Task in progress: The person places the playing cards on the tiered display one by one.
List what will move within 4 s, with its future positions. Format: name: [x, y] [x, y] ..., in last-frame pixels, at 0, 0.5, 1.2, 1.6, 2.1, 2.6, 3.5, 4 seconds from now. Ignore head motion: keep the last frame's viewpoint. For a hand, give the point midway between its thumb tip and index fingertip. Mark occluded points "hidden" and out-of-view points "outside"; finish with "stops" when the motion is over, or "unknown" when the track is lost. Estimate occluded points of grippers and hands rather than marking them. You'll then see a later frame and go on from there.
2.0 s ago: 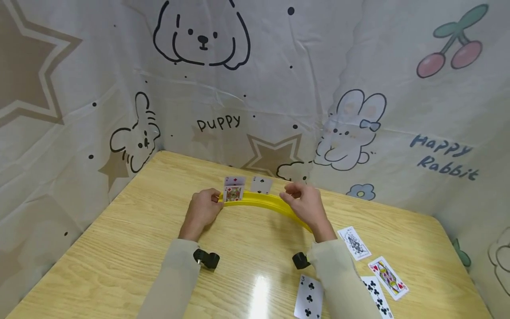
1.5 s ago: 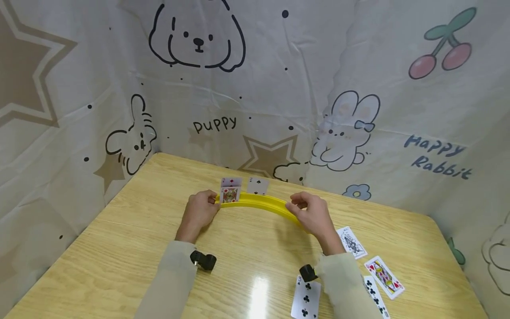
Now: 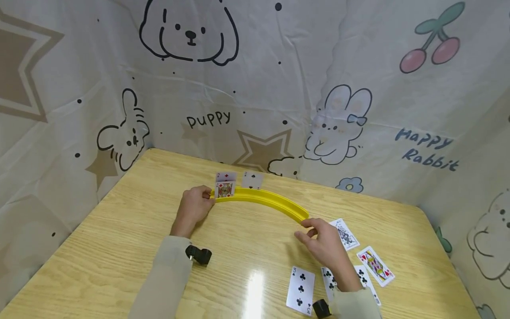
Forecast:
three of clubs card: [300, 290] [300, 290] [300, 290] [300, 290] [302, 290] [302, 289] [296, 263] [291, 240]
right hand: [297, 226] [301, 244] [304, 266] [306, 273] [307, 277] [308, 275] [303, 251] [297, 231]

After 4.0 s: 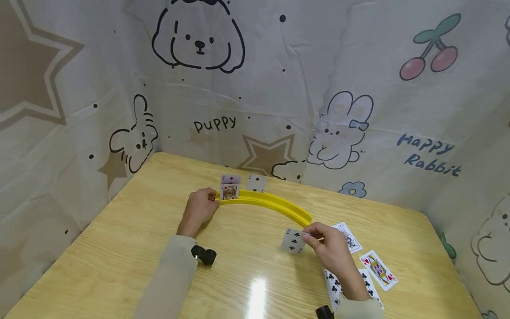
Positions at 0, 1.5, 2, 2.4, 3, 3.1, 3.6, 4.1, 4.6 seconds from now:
three of clubs card: [294, 241] [270, 208] [263, 198] [259, 196] [255, 192] stops
right hand: [301, 232] [277, 201] [269, 192] [265, 190] [261, 187] [261, 187] [260, 188] [259, 187] [265, 191]

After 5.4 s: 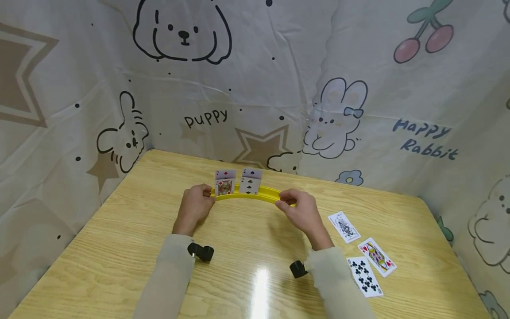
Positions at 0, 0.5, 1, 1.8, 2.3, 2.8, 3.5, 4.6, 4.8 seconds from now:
right hand: [277, 198] [291, 208] [303, 215] [324, 235] [329, 247] [334, 256] [336, 260] [335, 256] [332, 252]

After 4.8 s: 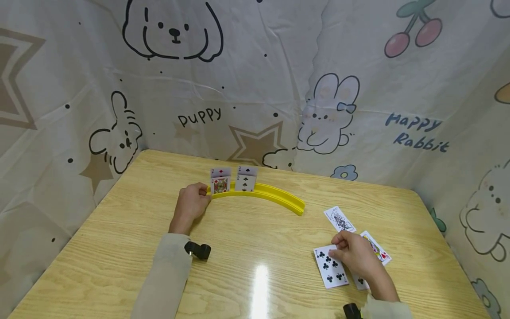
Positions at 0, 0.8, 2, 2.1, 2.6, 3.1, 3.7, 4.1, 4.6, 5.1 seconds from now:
seven of clubs card: [331, 266] [320, 246] [305, 221] [302, 219] [294, 208] [287, 198] [281, 188] [279, 183] [276, 179] [274, 178]
right hand: [328, 247] [324, 232] [311, 213] [310, 211] [301, 201] [294, 192] [288, 183] [286, 178] [282, 174] [281, 174]

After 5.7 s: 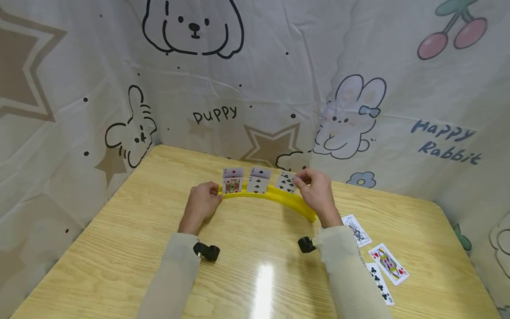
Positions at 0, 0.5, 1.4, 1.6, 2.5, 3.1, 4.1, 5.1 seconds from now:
right hand: [293, 178] [291, 178] [301, 186] [304, 191] [324, 205] [339, 219] [359, 246] [367, 263]

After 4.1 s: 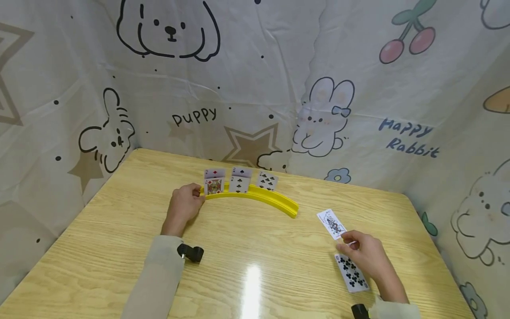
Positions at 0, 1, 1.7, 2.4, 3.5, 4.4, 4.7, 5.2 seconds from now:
ten of clubs card: [351, 273] [351, 273] [348, 274] [348, 275] [333, 248] [308, 227] [300, 221] [288, 212]
right hand: [336, 239] [344, 255] [344, 255] [345, 252] [339, 232] [321, 216] [315, 212] [305, 205]

